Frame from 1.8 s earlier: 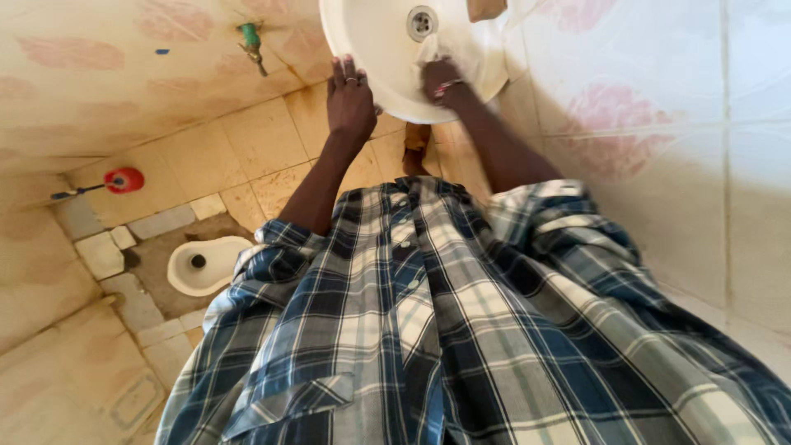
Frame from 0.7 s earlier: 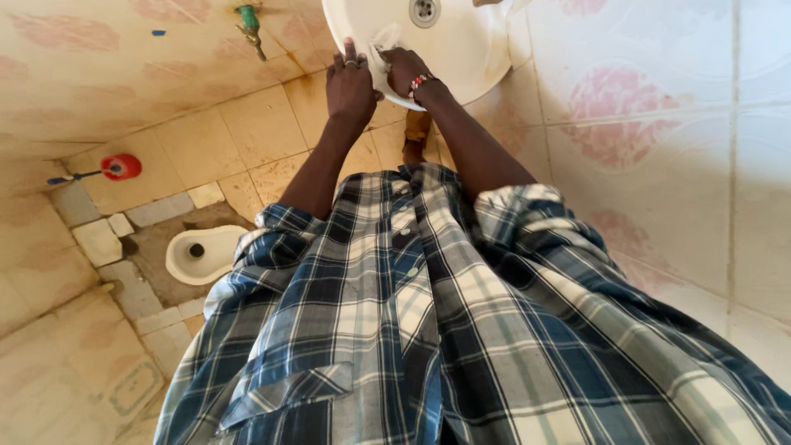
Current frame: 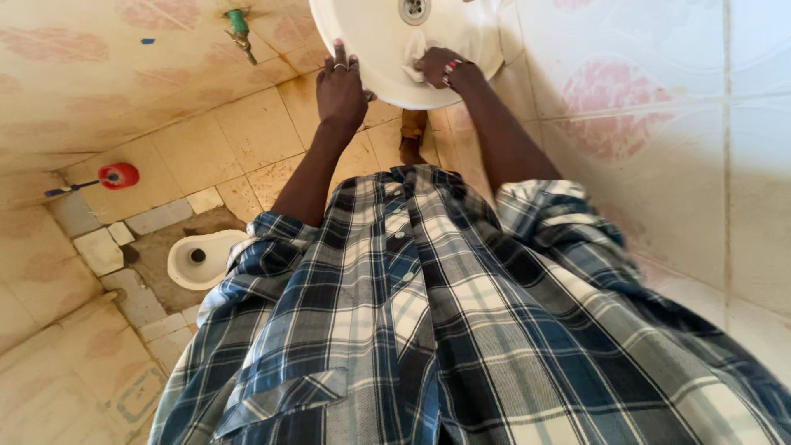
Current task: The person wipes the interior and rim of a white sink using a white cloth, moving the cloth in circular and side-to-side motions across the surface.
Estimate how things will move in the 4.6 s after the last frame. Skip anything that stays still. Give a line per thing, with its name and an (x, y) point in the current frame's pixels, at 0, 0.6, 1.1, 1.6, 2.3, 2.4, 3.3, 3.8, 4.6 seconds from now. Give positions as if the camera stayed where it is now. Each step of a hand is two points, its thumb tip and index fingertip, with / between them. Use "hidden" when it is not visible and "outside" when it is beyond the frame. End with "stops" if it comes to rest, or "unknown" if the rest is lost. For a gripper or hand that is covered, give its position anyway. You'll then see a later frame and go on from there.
white cloth: (417, 53) (405, 49) (387, 55) (380, 50) (421, 66) (430, 49) (359, 28) (378, 38) (348, 6)
left hand: (372, 94)/(350, 54) (372, 95)/(352, 57) (372, 92)/(355, 55) (375, 95)/(355, 57) (377, 95)/(355, 57) (376, 93)/(354, 55) (356, 67)/(342, 32) (367, 70)/(344, 11) (363, 74)/(341, 17)
right hand: (427, 74)/(416, 70) (393, 69)/(392, 60) (400, 68)/(393, 57) (396, 75)/(379, 59) (427, 80)/(419, 75) (427, 76)/(431, 73) (374, 55)/(354, 31) (392, 58)/(371, 37) (371, 10)/outside

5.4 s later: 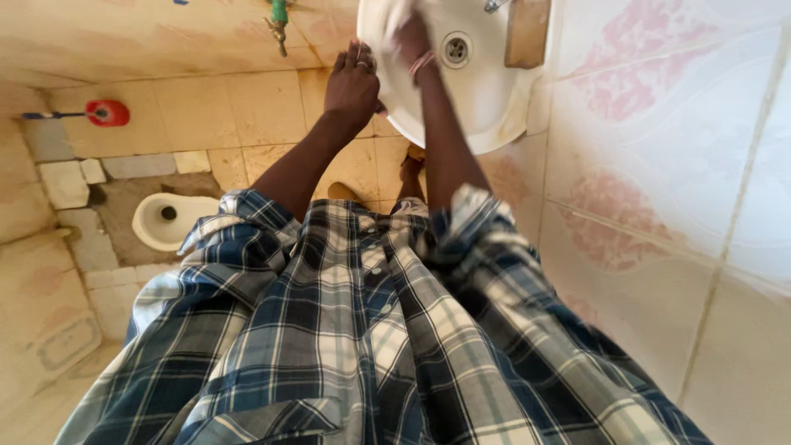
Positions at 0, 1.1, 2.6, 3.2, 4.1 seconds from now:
white cloth: (395, 22) (392, 61) (400, 80) (408, 86) (377, 76)
left hand: (380, 115)/(366, 66) (376, 115)/(373, 67) (371, 107)/(362, 56) (400, 144)/(407, 115) (357, 136)/(371, 97)
right hand: (408, 48)/(407, 18) (402, 119)/(387, 84) (414, 127)/(393, 111) (423, 142)/(410, 114) (398, 126)/(380, 97)

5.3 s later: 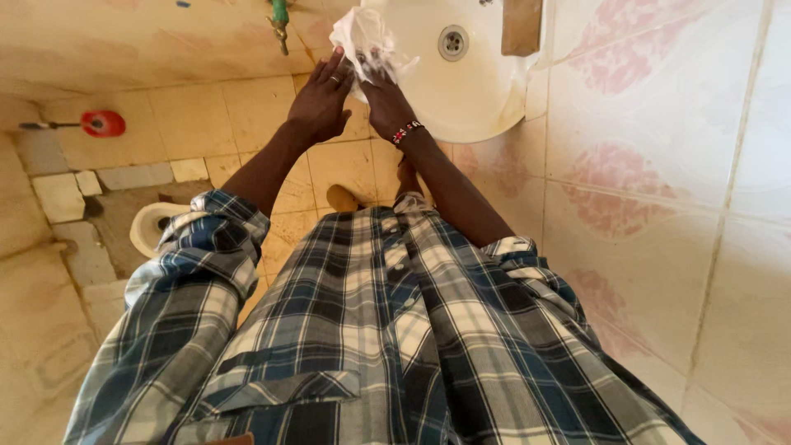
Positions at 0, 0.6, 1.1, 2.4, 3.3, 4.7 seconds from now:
white cloth: (365, 41) (372, 52) (413, 112) (407, 85) (377, 65) (365, 25)
left hand: (347, 115)/(349, 71) (384, 128)/(377, 81) (408, 175)/(415, 132) (390, 134)/(414, 100) (362, 117)/(388, 81) (360, 107)/(370, 63)
right hand: (381, 107)/(361, 83) (399, 118)/(383, 92) (439, 167)/(425, 140) (408, 136)/(407, 112) (405, 128)/(393, 101) (373, 94)/(373, 79)

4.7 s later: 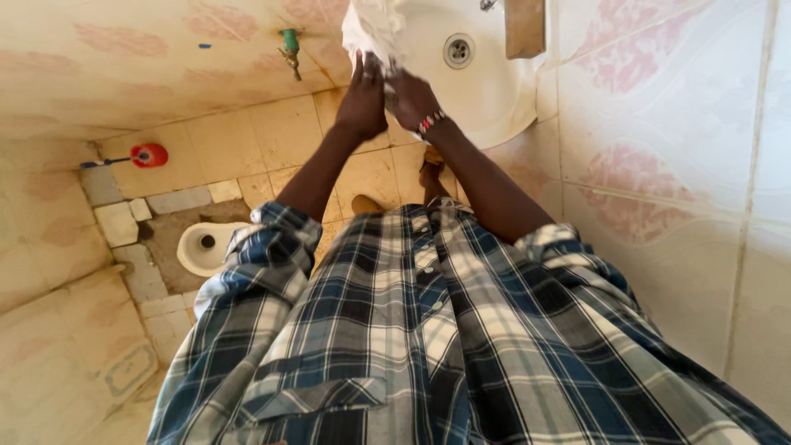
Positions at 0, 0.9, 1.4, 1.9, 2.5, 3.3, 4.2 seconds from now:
white cloth: (373, 31) (388, 92) (394, 87) (398, 95) (495, 107) (506, 76) (426, 112)
left hand: (375, 112)/(381, 68) (361, 98)/(369, 57) (372, 122)/(379, 79) (372, 108)/(384, 71) (378, 100)/(384, 64) (397, 126)/(399, 88) (395, 133)/(402, 89)
right hand: (387, 98)/(386, 83) (411, 115)/(397, 117) (414, 129)/(399, 109) (423, 134)/(407, 114) (488, 149)/(482, 134) (506, 116)/(505, 107) (449, 134)/(443, 110)

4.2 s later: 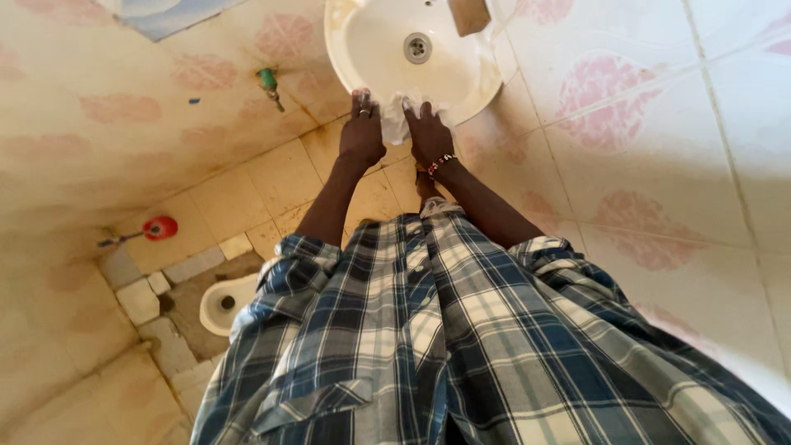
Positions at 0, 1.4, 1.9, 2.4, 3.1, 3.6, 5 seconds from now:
white cloth: (398, 119) (364, 87) (347, 26) (339, 30) (342, 16) (333, 26) (326, 4)
left hand: (375, 145)/(372, 104) (358, 123)/(342, 98) (352, 104)/(336, 95) (352, 96)/(339, 92) (372, 100)/(360, 70) stops
right hand: (424, 135)/(413, 113) (380, 106)/(378, 99) (356, 64)/(351, 57) (353, 51)/(340, 45) (368, 29)/(349, 18) (358, 34)/(344, 28) (334, 45)/(328, 28)

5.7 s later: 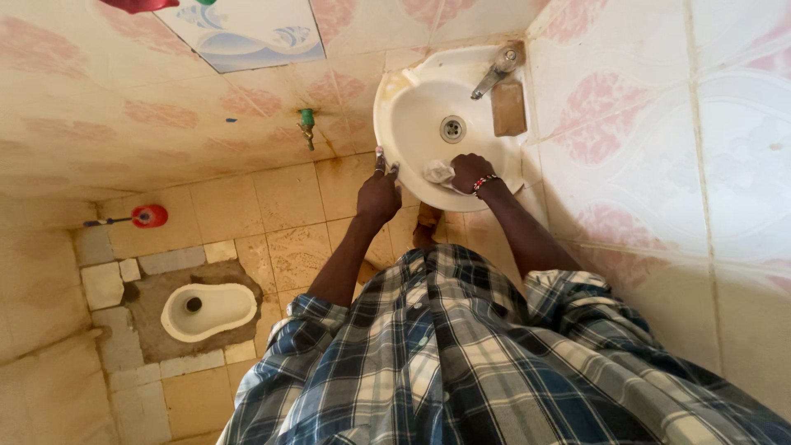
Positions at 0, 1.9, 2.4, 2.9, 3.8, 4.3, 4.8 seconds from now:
white cloth: (439, 172) (419, 159) (421, 161) (422, 160) (423, 166) stops
left hand: (397, 190)/(395, 168) (415, 164)/(406, 155) (418, 162)/(409, 157) (416, 161)/(408, 157) (419, 167)/(406, 158) (420, 168)/(406, 159) (419, 168)/(412, 164)
right hand: (448, 179)/(456, 176) (460, 109)/(456, 110) (451, 81)/(448, 83) (460, 80)/(457, 82) (463, 81)/(463, 86) (468, 90)/(462, 93) (469, 87)/(468, 91)

